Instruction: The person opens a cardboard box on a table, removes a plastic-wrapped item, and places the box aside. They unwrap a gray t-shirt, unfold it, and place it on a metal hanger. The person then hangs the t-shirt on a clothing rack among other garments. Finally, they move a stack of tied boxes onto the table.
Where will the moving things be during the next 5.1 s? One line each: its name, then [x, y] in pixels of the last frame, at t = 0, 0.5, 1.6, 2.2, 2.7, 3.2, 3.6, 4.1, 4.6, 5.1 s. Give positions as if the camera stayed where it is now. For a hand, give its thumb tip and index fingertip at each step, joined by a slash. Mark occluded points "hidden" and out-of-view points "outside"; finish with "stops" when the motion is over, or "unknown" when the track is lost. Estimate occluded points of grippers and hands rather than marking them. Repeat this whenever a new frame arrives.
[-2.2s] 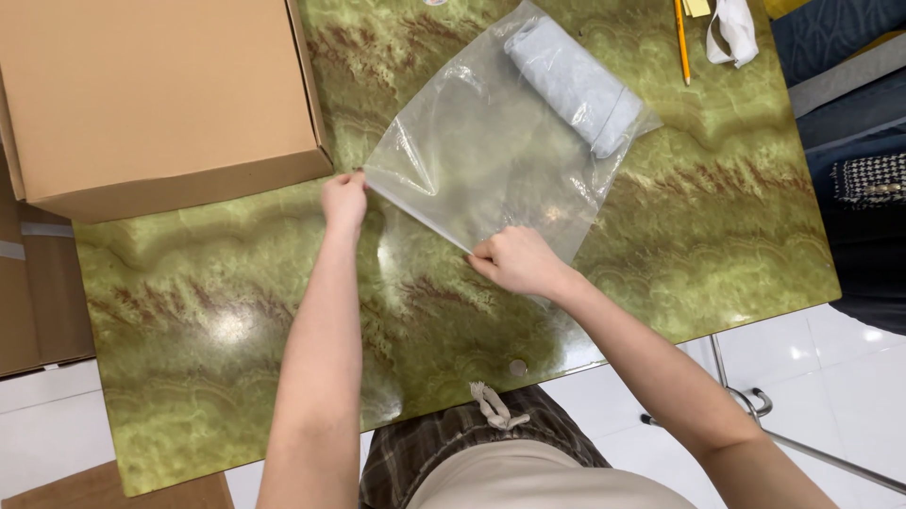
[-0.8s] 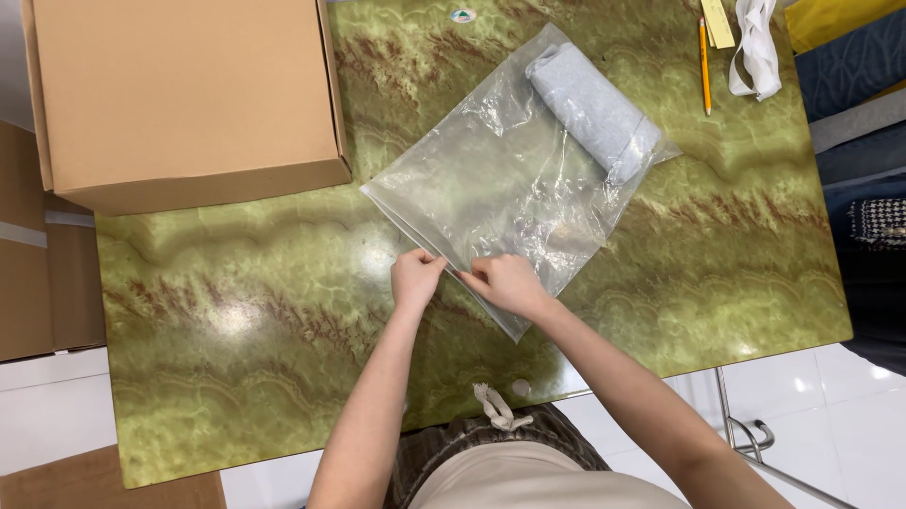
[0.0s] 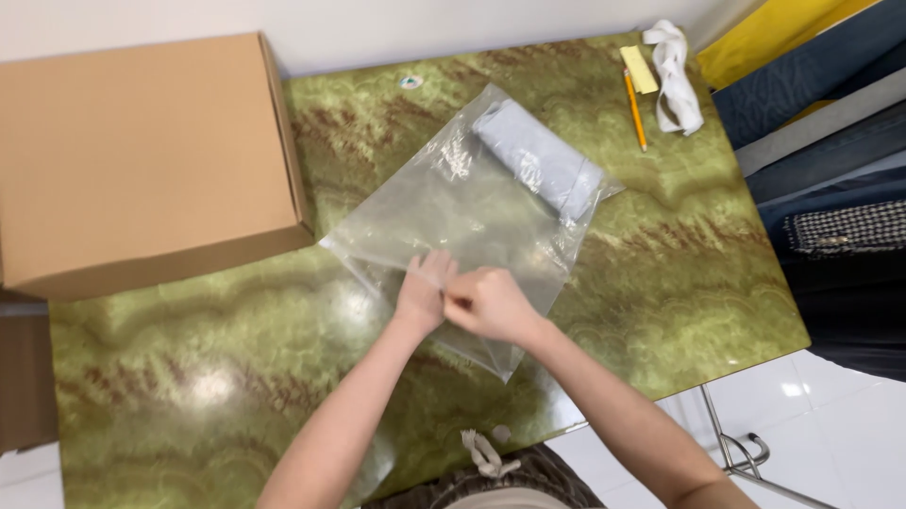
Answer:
clear plastic bag: [478, 226] [514, 170] [478, 222] [452, 226] [447, 243] [433, 237] [460, 229] [484, 231] [493, 239] [438, 298]
gray t-shirt: [539, 158] [545, 149] [479, 212] [377, 325] [264, 402] [257, 391] stops
left hand: [448, 287]/[451, 272] [521, 178]/[541, 152] [498, 244]/[489, 199] [416, 333]/[379, 285] [303, 392]/[234, 389] [398, 276]/[366, 248] [400, 272]/[367, 248] [410, 265]/[381, 239] [425, 268]/[395, 243] [388, 268]/[357, 250]
right hand: [439, 302]/[465, 311] [518, 213]/[520, 215] [582, 168]/[582, 168] [480, 217]/[490, 188] [478, 225]/[496, 196] [480, 229]/[498, 196] [573, 208]/[596, 190] [593, 207]/[600, 208] [549, 245]/[553, 242] [427, 371]/[437, 365]

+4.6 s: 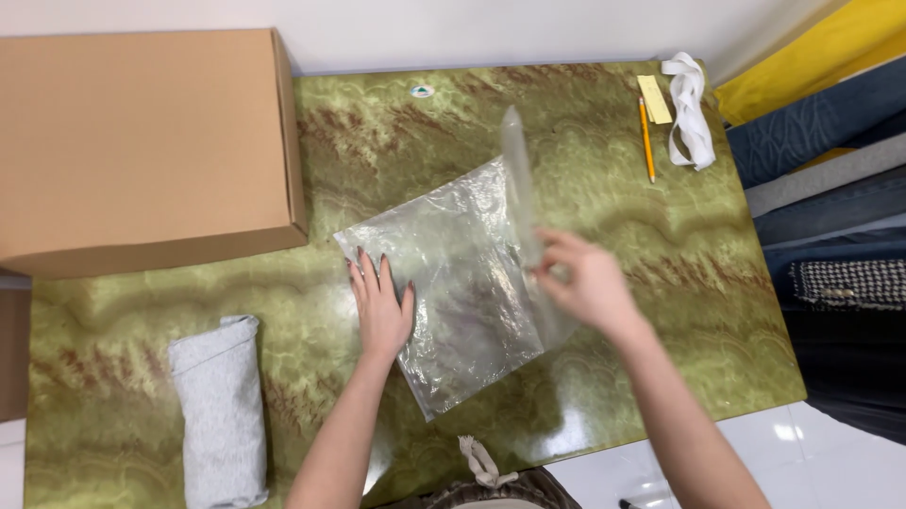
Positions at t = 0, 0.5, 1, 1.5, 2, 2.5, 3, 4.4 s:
clear plastic bag: [474, 276] [435, 312] [439, 311] [441, 315] [576, 192] [587, 144] [600, 134] [592, 136]
gray t-shirt: [219, 413] [219, 413] [219, 413] [219, 413] [219, 413] [219, 413] [219, 413] [284, 342]
left hand: [411, 286]/[384, 257] [371, 285]/[341, 262] [400, 301]/[367, 273] [413, 292]/[377, 264] [491, 241]/[464, 211] [493, 228]/[471, 198] [490, 234]/[469, 208] [308, 388]/[315, 361]
right hand: [540, 279]/[544, 276] [399, 398]/[411, 391] [429, 334]/[436, 293] [496, 295]/[496, 279] [639, 167]/[642, 159] [639, 112]/[664, 94] [581, 143]/[603, 121] [306, 360]/[328, 304]

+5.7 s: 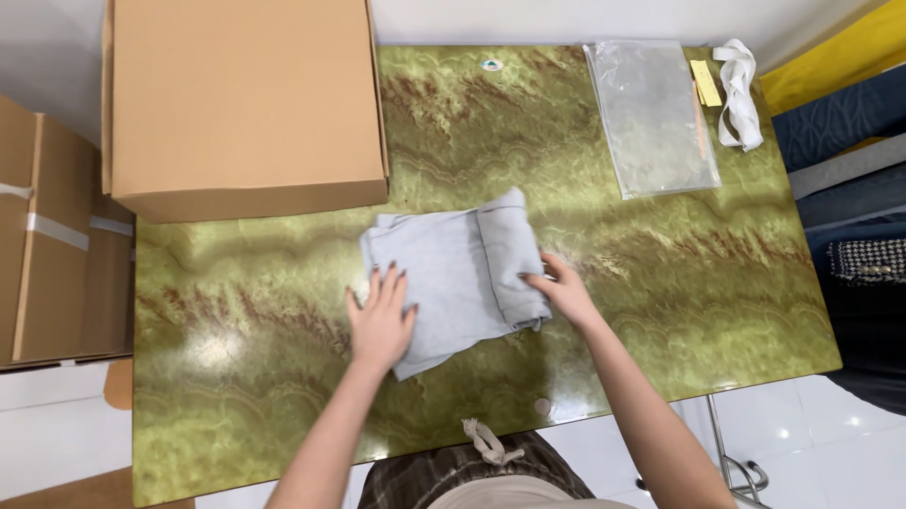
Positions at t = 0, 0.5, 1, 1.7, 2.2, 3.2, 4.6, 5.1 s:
gray t-shirt: [453, 283] [464, 275] [489, 271] [509, 270] [516, 268] [528, 254] [557, 233] [565, 249]
left hand: [417, 308]/[405, 276] [453, 275]/[433, 245] [453, 275]/[434, 243] [453, 278]/[434, 246] [454, 277]/[435, 246] [603, 246]/[631, 223] [624, 257]/[629, 247] [574, 273]/[585, 222]
right hand: [525, 278]/[531, 251] [504, 282]/[518, 234] [630, 252]/[661, 231] [672, 251]/[691, 238] [593, 249]/[607, 226] [651, 253]/[669, 258] [658, 234]/[630, 267] [702, 283]/[695, 279]

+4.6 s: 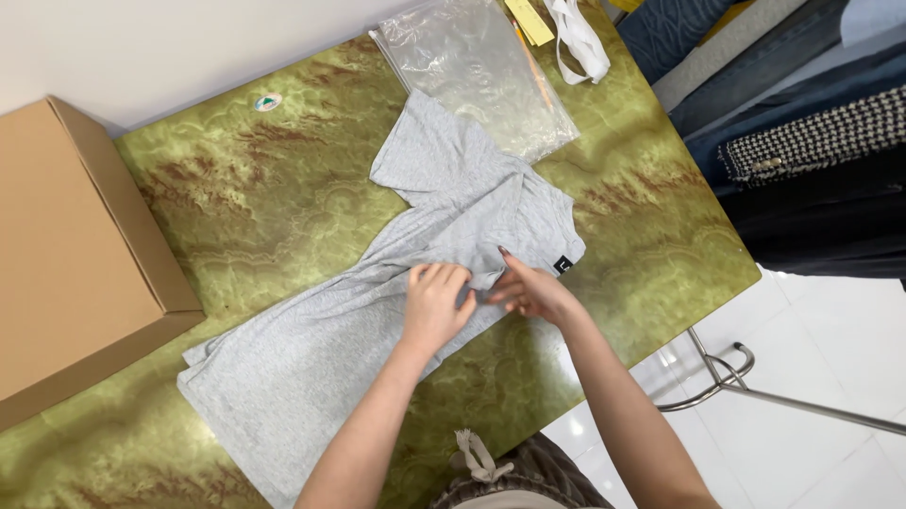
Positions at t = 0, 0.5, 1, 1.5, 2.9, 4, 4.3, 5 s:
gray t-shirt: [389, 297] [398, 317] [435, 335] [434, 353] [484, 311] [533, 501] outside outside
left hand: [471, 295]/[469, 285] [420, 338]/[405, 282] [438, 479]/[435, 478] [363, 317]/[335, 305] [595, 230]/[596, 233] [593, 380]/[591, 386] outside/[758, 504] outside
right hand: [501, 250]/[497, 284] [563, 291]/[559, 283] [689, 338]/[684, 329] [609, 287]/[642, 276] [618, 285]/[624, 284] [753, 412]/[767, 408] outside outside

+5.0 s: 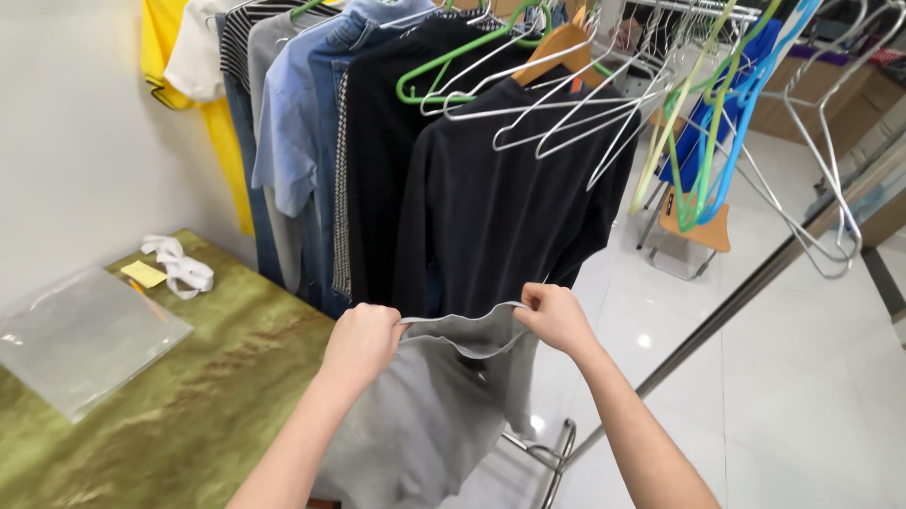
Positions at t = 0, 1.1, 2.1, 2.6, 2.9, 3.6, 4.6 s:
gray t-shirt: [425, 410] [383, 321] [380, 320] [382, 323] [378, 328] [371, 359] [371, 488]
metal wire hanger: [623, 110] [579, 100] [589, 69] [587, 63] [574, 74] [538, 344] [554, 377]
left hand: [399, 324]/[391, 336] [412, 257]/[403, 263] [411, 265]/[396, 275] [411, 270]/[397, 281] [410, 269]/[397, 277] [386, 285]/[386, 287] [376, 347]/[359, 359]
right hand: [516, 315]/[530, 316] [553, 76]/[605, 69] [577, 39]/[566, 47] [585, 27]/[567, 28] [564, 51]/[544, 51] [560, 349]/[541, 337] [584, 375]/[569, 370]

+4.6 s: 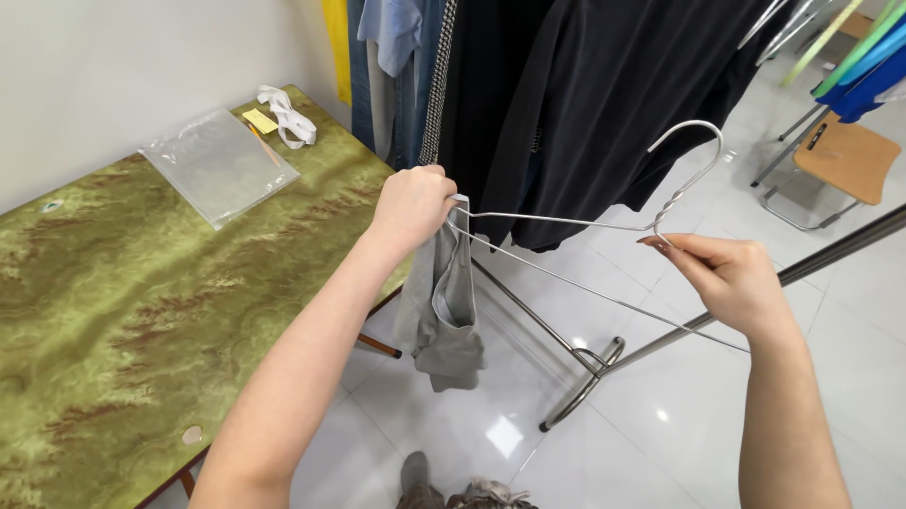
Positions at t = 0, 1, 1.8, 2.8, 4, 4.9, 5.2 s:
gray t-shirt: [442, 304] [437, 268] [413, 262] [390, 292] [399, 287] [451, 275] [455, 283]
metal wire hanger: [630, 254] [605, 223] [525, 226] [473, 241] [398, 230] [469, 227] [474, 238]
left hand: [459, 198]/[442, 206] [443, 183]/[432, 192] [466, 199]/[467, 200] [483, 239]/[466, 239] [405, 225]/[386, 234] [473, 226]/[458, 237] [480, 230]/[463, 238]
right hand: [666, 251]/[650, 245] [638, 205]/[629, 200] [547, 212]/[536, 208] [498, 248]/[499, 221] [540, 251]/[538, 258] [530, 234]/[545, 248] [548, 249]/[554, 245]

